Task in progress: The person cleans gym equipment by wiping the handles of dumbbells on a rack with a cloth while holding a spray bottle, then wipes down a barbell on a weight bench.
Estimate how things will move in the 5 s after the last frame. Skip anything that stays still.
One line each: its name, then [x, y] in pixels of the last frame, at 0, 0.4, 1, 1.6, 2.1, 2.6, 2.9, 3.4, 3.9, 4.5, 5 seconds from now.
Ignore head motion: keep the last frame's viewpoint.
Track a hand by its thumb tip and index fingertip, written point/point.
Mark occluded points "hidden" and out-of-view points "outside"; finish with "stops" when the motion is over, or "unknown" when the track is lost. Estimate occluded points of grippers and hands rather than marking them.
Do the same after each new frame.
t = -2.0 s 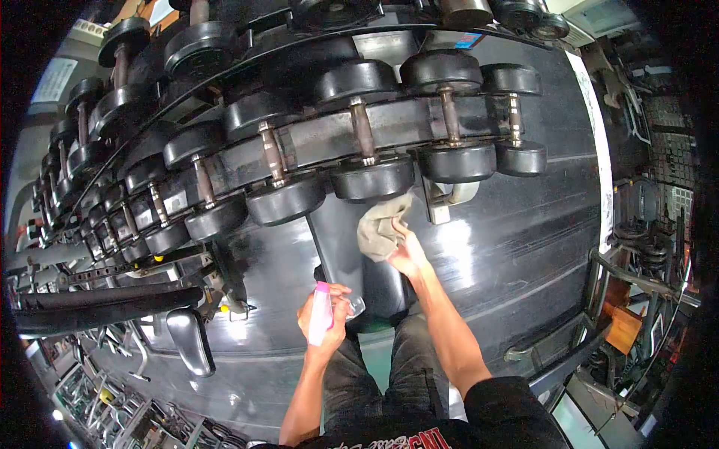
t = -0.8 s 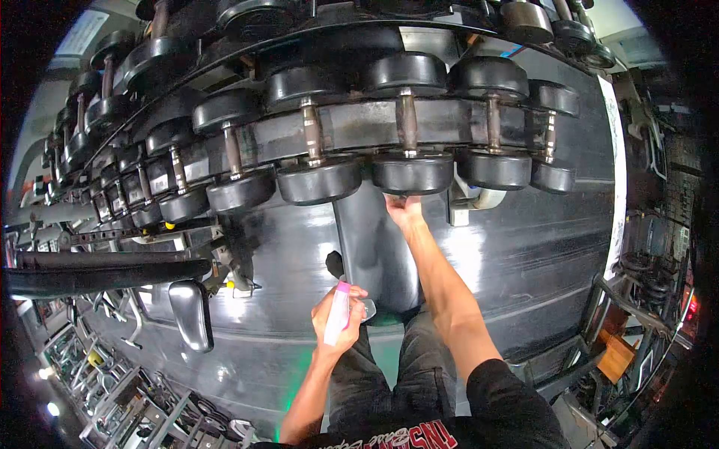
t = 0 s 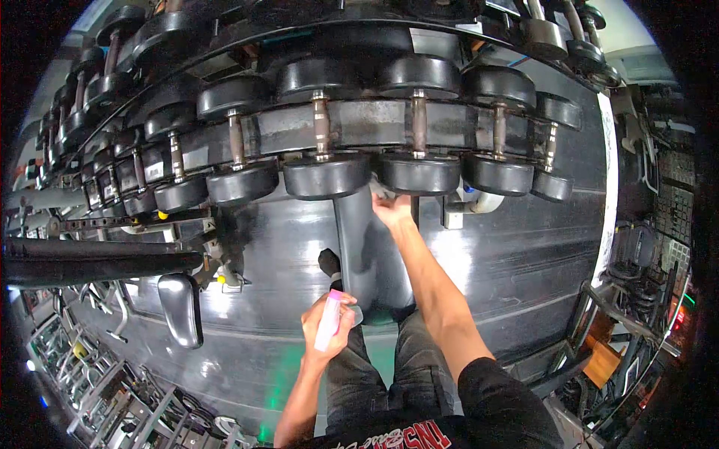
clear spray bottle with pink nozzle: [335, 319] [338, 334] [445, 429] outside [553, 436] [634, 355] [662, 244] hidden hidden outside outside
grey-beige cleaning cloth: [384, 192] [418, 205] [526, 313] [577, 380] [610, 348] [651, 258] [661, 201] [599, 9] outside outside hidden
left hand: [353, 308]/[347, 300] [355, 321]/[352, 315] [459, 416]/[454, 404] outside [564, 426]/[567, 423] [646, 334]/[648, 330] [666, 219]/[666, 210] unknown
right hand: [405, 178]/[391, 170] [434, 197]/[421, 189] [543, 302]/[524, 290] [595, 371]/[584, 364] [634, 335]/[620, 329] [662, 255]/[653, 237] [671, 200]/[658, 180] unknown

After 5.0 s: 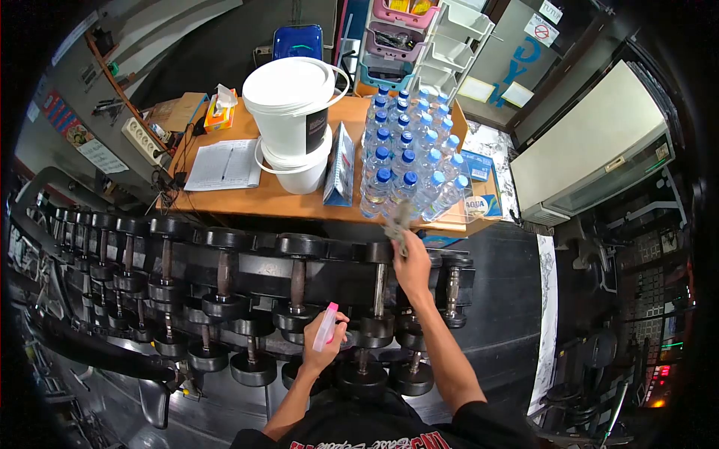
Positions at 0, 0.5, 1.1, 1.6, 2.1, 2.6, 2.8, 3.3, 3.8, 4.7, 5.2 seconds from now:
clear spray bottle with pink nozzle: [330, 331] [330, 328] [330, 327] [333, 331] [329, 337] [329, 331] [328, 332] [327, 336] [337, 351] [333, 362] [331, 368]
grey-beige cleaning cloth: [399, 228] [379, 258] [358, 233] [370, 233] [377, 232] [386, 223] [366, 233] [382, 285] [373, 279] [369, 313] [372, 349]
left hand: [344, 321]/[342, 317] [343, 318]/[341, 313] [344, 317]/[342, 314] [345, 320]/[344, 316] [342, 327]/[341, 323] [342, 320]/[341, 316] [340, 323]/[339, 318] [340, 325]/[339, 321] [350, 341]/[348, 337] unknown
right hand: [396, 241]/[399, 230] [390, 272]/[382, 255] [367, 232]/[365, 227] [374, 231]/[379, 230] [373, 231]/[376, 226] [382, 213]/[383, 211] [368, 229]/[375, 230] [391, 268]/[389, 265] [373, 289]/[372, 280] [363, 334]/[358, 325] [377, 361]/[376, 354]

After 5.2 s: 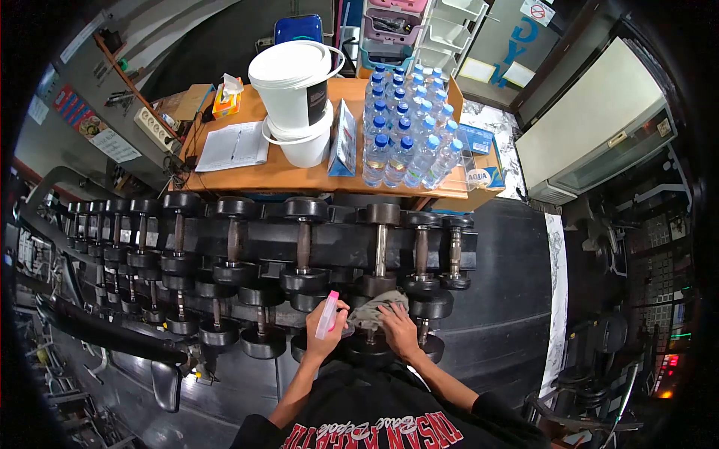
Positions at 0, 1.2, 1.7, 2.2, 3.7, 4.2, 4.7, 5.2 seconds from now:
clear spray bottle with pink nozzle: [334, 320] [395, 412] [376, 349] [360, 313] [492, 396] [504, 379] [506, 311] [508, 312]
grey-beige cleaning cloth: [376, 310] [436, 361] [428, 206] [403, 205] [509, 322] [511, 292] [414, 232] [415, 227]
left hand: [344, 307]/[343, 304] [403, 403]/[401, 399] [387, 341]/[388, 337] [372, 305]/[372, 302] [496, 382]/[494, 381] [508, 367]/[505, 365] [500, 299]/[496, 299] [498, 303]/[495, 305]
right hand: [381, 322]/[380, 315] [460, 352]/[439, 344] [435, 219]/[434, 204] [415, 217]/[413, 206] [523, 305]/[506, 306] [520, 284]/[505, 276] [427, 231]/[416, 224] [428, 214]/[416, 215]

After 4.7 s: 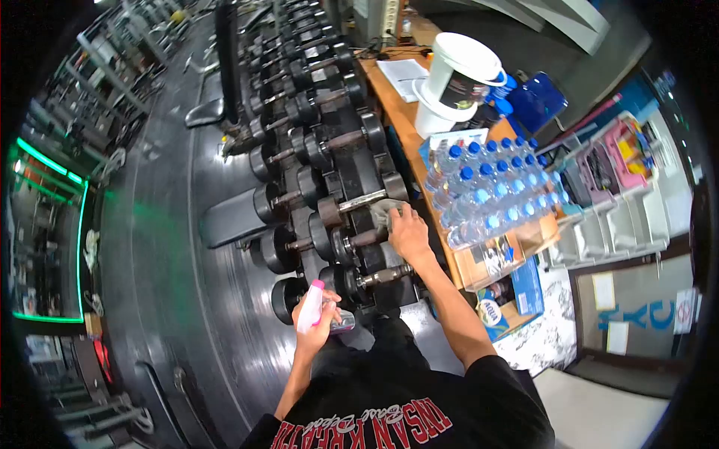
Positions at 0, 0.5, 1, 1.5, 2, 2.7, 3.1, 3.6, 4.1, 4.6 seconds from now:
clear spray bottle with pink nozzle: [319, 312] [320, 319] [348, 303] [362, 302] [355, 308] [293, 322] [274, 322] [280, 319] [299, 319] [302, 337]
grey-beige cleaning cloth: [386, 212] [390, 208] [423, 203] [430, 225] [420, 230] [362, 227] [359, 201] [363, 250] [357, 257] [329, 254]
left hand: [332, 300]/[330, 294] [328, 302]/[325, 298] [351, 285]/[349, 281] [363, 285]/[361, 281] [358, 292]/[357, 289] [295, 307]/[295, 304] [280, 307]/[279, 304] [286, 304]/[284, 301] [301, 303]/[299, 299] [300, 321]/[295, 319]
right hand: [394, 227]/[395, 211] [408, 218]/[401, 205] [419, 207]/[422, 199] [437, 218]/[436, 209] [429, 228]/[424, 212] [364, 237]/[362, 227] [373, 221]/[370, 204] [364, 230]/[366, 227] [355, 238]/[364, 230] [334, 253]/[328, 252]

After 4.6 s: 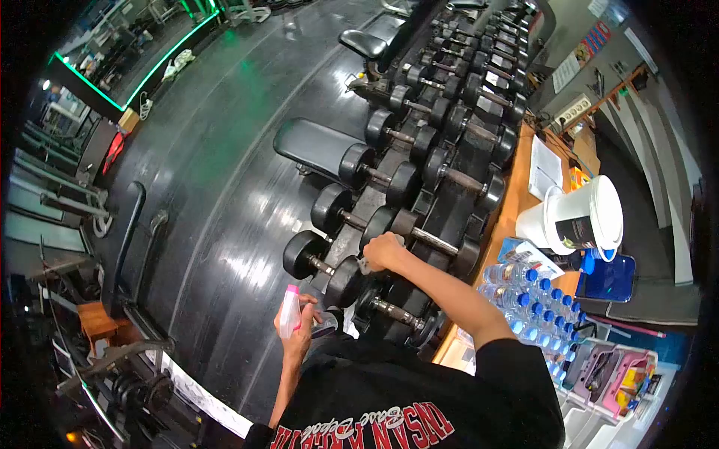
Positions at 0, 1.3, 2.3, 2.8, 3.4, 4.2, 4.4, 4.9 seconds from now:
clear spray bottle with pink nozzle: [300, 315] [346, 323] [331, 370] [328, 377] [324, 378] [315, 383] [313, 383] [309, 381]
grey-beige cleaning cloth: [373, 258] [447, 318] [436, 312] [426, 337] [410, 348] [424, 320] [412, 313] [376, 332]
left hand: [310, 302]/[307, 296] [361, 316]/[362, 312] [344, 362]/[344, 358] [343, 370]/[343, 366] [336, 370]/[336, 366] [326, 376]/[327, 372] [324, 374]/[325, 370] unknown
right hand: [378, 262]/[374, 256] [442, 326]/[448, 321] [433, 327]/[436, 318] [419, 355]/[421, 340] [407, 367]/[410, 353] [408, 331]/[412, 326] [410, 321]/[414, 317] [374, 341]/[375, 332]

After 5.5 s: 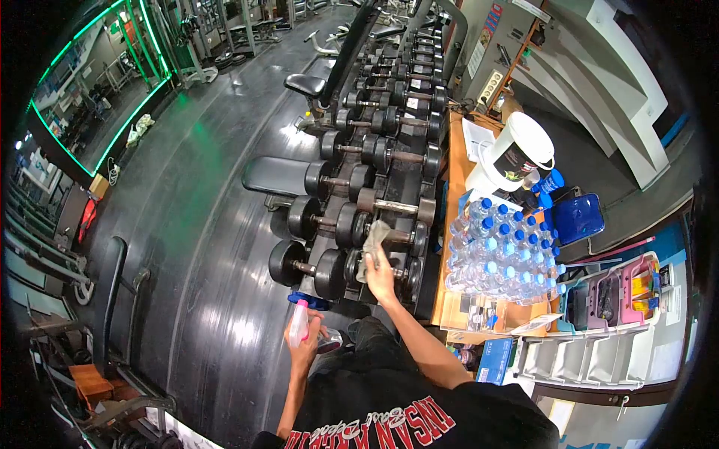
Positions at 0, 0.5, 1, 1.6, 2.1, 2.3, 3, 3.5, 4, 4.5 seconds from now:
clear spray bottle with pink nozzle: [309, 329] [315, 321] [311, 321] [308, 324] [300, 334] [301, 337] [290, 344] [288, 346] [282, 341] [277, 304]
grey-beige cleaning cloth: [372, 248] [358, 273] [352, 293] [348, 256] [342, 250] [348, 254] [335, 259] [329, 278] [333, 262] [328, 251]
left hand: [317, 315]/[316, 312] [323, 307]/[323, 305] [317, 308]/[317, 305] [316, 310]/[315, 308] [306, 320]/[307, 317] [308, 323]/[307, 319] [295, 328]/[290, 322] [292, 329]/[290, 325] [286, 324]/[284, 319] [285, 290]/[284, 287]
right hand: [368, 250]/[378, 236] [351, 284]/[358, 273] [355, 280]/[350, 280] [349, 272]/[349, 256] [347, 271]/[337, 258] [344, 275]/[338, 271] [339, 254]/[336, 253] [333, 272]/[334, 265] [333, 275]/[326, 271] [332, 261]/[325, 251]

